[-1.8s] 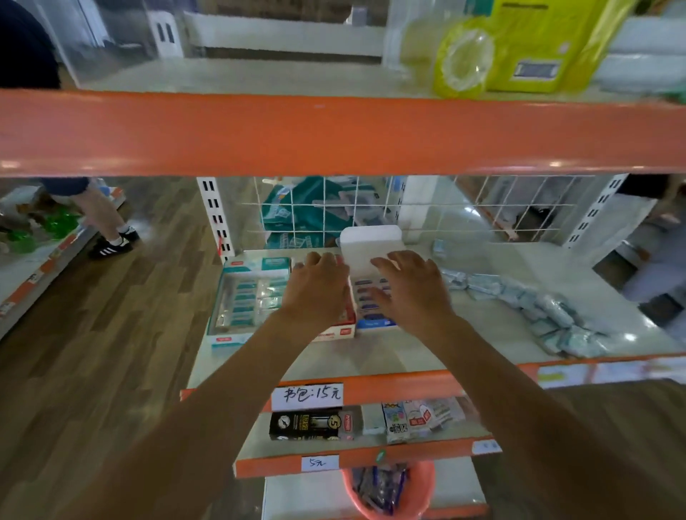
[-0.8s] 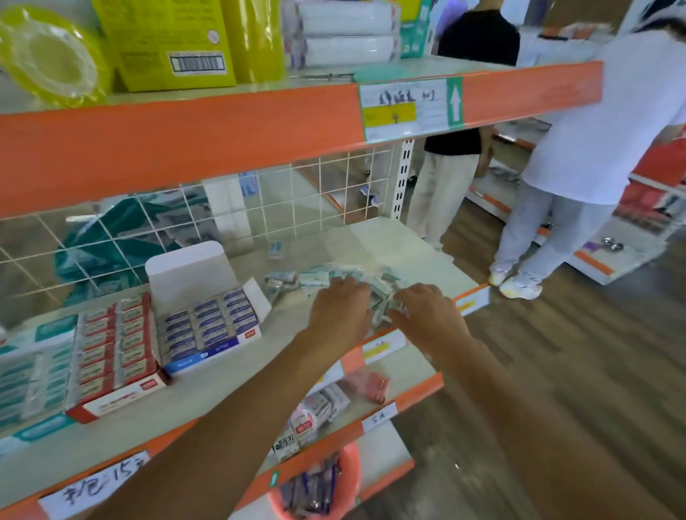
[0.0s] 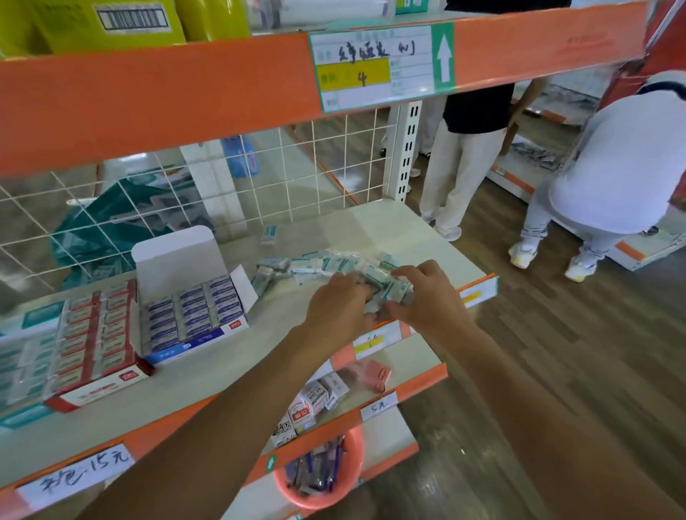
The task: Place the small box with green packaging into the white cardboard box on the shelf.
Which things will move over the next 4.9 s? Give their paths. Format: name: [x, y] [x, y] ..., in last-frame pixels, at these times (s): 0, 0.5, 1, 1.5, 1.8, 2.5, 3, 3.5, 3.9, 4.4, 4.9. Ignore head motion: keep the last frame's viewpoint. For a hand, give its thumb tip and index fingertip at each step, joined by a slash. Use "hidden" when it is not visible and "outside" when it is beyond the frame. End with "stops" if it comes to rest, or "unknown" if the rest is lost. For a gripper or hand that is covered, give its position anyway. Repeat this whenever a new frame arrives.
small green and white box: hidden [353, 299] [274, 288] [198, 303] [141, 321] outside outside outside outside hidden hidden
small green and white box: [397, 291] [384, 279] [321, 270] [238, 274] [197, 291] [51, 358] [6, 402] [10, 404] [12, 408] hidden hidden
left hand: [380, 307]/[371, 292] [364, 312]/[334, 311] [284, 300]/[279, 280] [211, 313]/[197, 289] [146, 333]/[140, 307] outside outside outside outside outside/[8, 411] outside
right hand: [383, 304]/[393, 271] [373, 291]/[376, 265] [336, 259]/[325, 263] [240, 286]/[233, 262] [197, 306]/[199, 286] [51, 370]/[58, 353] [12, 403]/[18, 390] [6, 404]/[11, 397] [30, 398]/[17, 406] [28, 408]/[24, 410] [19, 395]/[27, 360]

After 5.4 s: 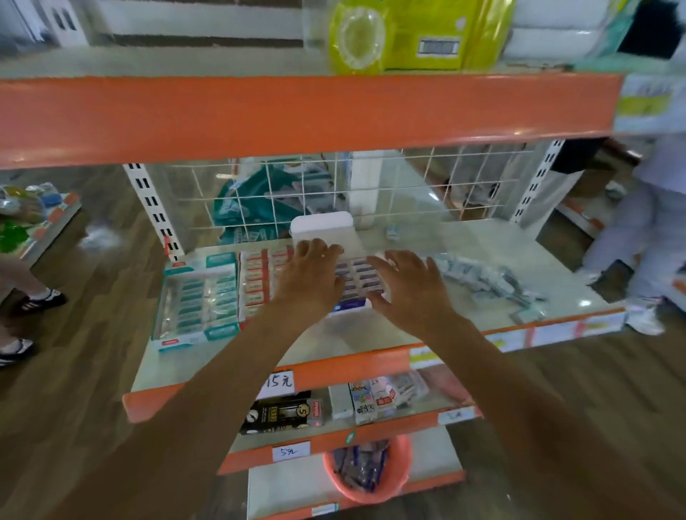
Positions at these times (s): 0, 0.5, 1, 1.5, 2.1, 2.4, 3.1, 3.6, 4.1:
small green and white box: hidden hidden hidden [476, 295] [397, 272] [370, 269] [260, 272] [193, 279] [165, 286]
small green and white box: hidden hidden [503, 288] [495, 281] [429, 258] [406, 256] [307, 259] [231, 269] [208, 271]
left hand: [342, 270]/[339, 246] [471, 290]/[466, 266] [491, 306]/[494, 302] [472, 302]/[470, 280] [396, 280]/[392, 260] [371, 276]/[364, 258] [267, 277]/[259, 256] [199, 295]/[189, 275] [169, 293]/[167, 279]
right hand: [369, 293]/[372, 258] [487, 296]/[490, 268] [507, 293]/[505, 277] [501, 297]/[505, 276] [441, 255]/[428, 250] [410, 265]/[400, 245] [306, 266]/[297, 251] [229, 275]/[240, 264] [209, 276]/[218, 267]

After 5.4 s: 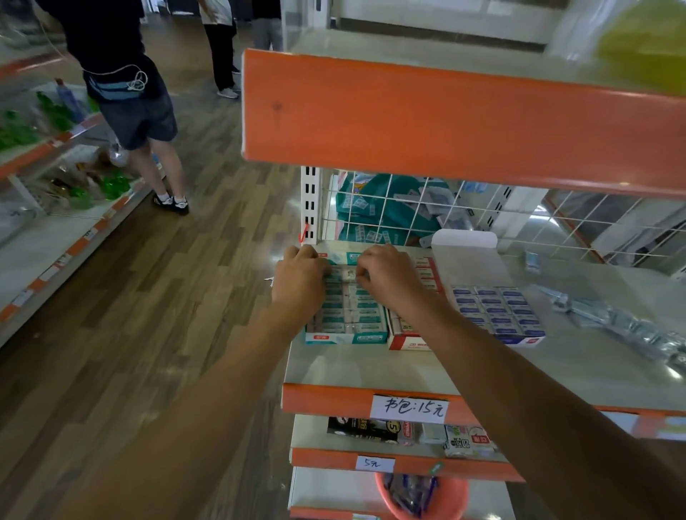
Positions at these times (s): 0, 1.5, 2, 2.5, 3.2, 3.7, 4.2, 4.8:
small green and white box: hidden hidden hidden hidden outside [609, 349] [546, 324] [450, 297]
small green and white box: hidden hidden hidden outside outside [664, 337] [595, 317] [502, 292]
left hand: [328, 270]/[331, 258] [531, 300]/[522, 277] [665, 372]/[643, 363] outside [685, 395]/outside [610, 349]/[600, 331] [549, 332]/[540, 309] [452, 306]/[456, 285]
right hand: [355, 273]/[358, 272] [542, 315]/[548, 278] [682, 374]/[681, 342] outside outside [656, 339]/[655, 326] [584, 337]/[595, 307] [497, 305]/[499, 281]

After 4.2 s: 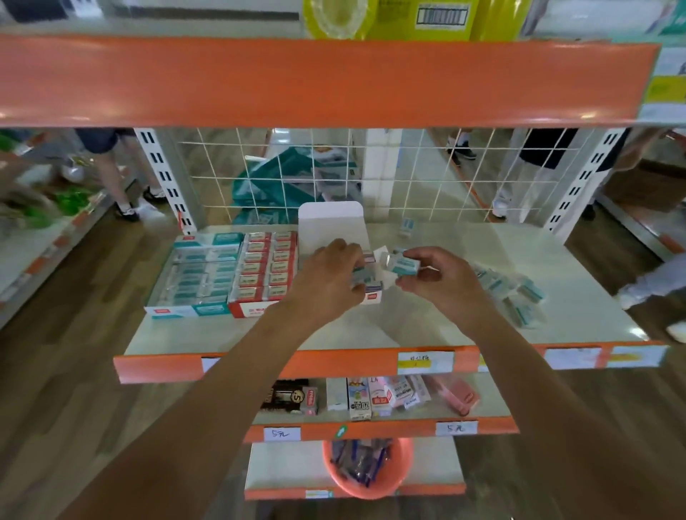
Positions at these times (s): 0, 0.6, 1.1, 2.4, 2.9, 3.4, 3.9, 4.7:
small green and white box: [362, 277] [271, 260] [212, 258] [189, 257] [197, 258] hidden hidden hidden
small green and white box: [403, 265] [322, 251] [249, 255] [215, 254] [216, 254] [215, 252] hidden hidden
left hand: [364, 284]/[357, 264] [277, 270]/[272, 249] [216, 272]/[210, 250] [186, 265]/[196, 257] [188, 263]/[195, 257] [197, 258]/[197, 244] [325, 253]/[327, 231] [468, 332]/[478, 313]
right hand: [400, 285]/[404, 256] [320, 265]/[322, 242] [253, 266]/[256, 244] [211, 263]/[222, 253] [215, 259]/[227, 254] [217, 250]/[227, 240] [346, 253]/[352, 226] [516, 303]/[529, 286]

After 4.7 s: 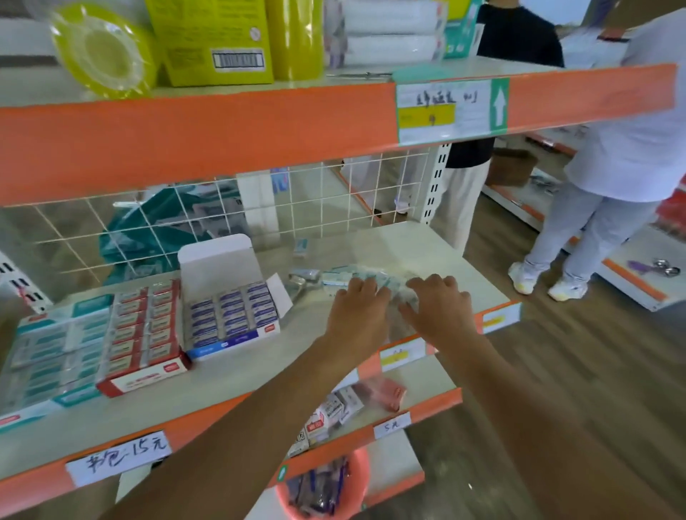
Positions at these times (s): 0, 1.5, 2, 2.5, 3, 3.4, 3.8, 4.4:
small green and white box: hidden [317, 295] [252, 305] [167, 318] [75, 338] [37, 359] [40, 363] [53, 360]
small green and white box: hidden [354, 284] [285, 286] [207, 296] [130, 317] [84, 335] [72, 348] [81, 347]
left hand: [368, 337]/[371, 317] [316, 303]/[316, 288] [248, 319]/[251, 293] [165, 325]/[170, 299] [69, 351]/[83, 325] [29, 364]/[41, 342] [43, 367]/[40, 354] [43, 361]/[50, 348]
right hand: [402, 299]/[410, 280] [361, 274]/[355, 275] [293, 297]/[278, 275] [211, 312]/[205, 289] [124, 323]/[126, 300] [80, 339]/[82, 317] [70, 351]/[72, 326] [77, 351]/[77, 330]

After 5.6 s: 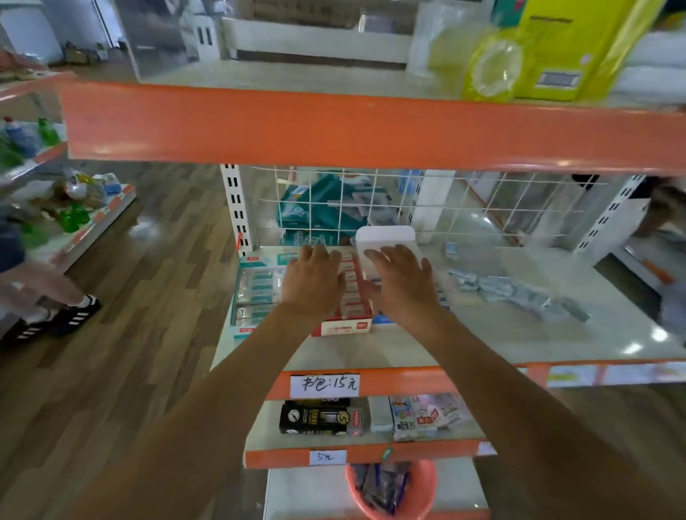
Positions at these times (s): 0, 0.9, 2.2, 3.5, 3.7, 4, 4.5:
small green and white box: hidden hidden [536, 317] [377, 276] [343, 277] [294, 280] [262, 305]
small green and white box: hidden hidden [558, 322] [413, 276] [377, 273] [327, 276] [288, 297]
left hand: [345, 267]/[336, 258] [542, 309]/[540, 296] [536, 330]/[534, 323] [379, 284]/[382, 261] [347, 285]/[352, 263] [300, 288]/[301, 268] [260, 310]/[262, 295]
right hand: [363, 277]/[368, 246] [557, 323]/[568, 295] [553, 325]/[552, 313] [412, 287]/[410, 264] [375, 287]/[379, 268] [326, 283]/[330, 266] [290, 300]/[296, 292]

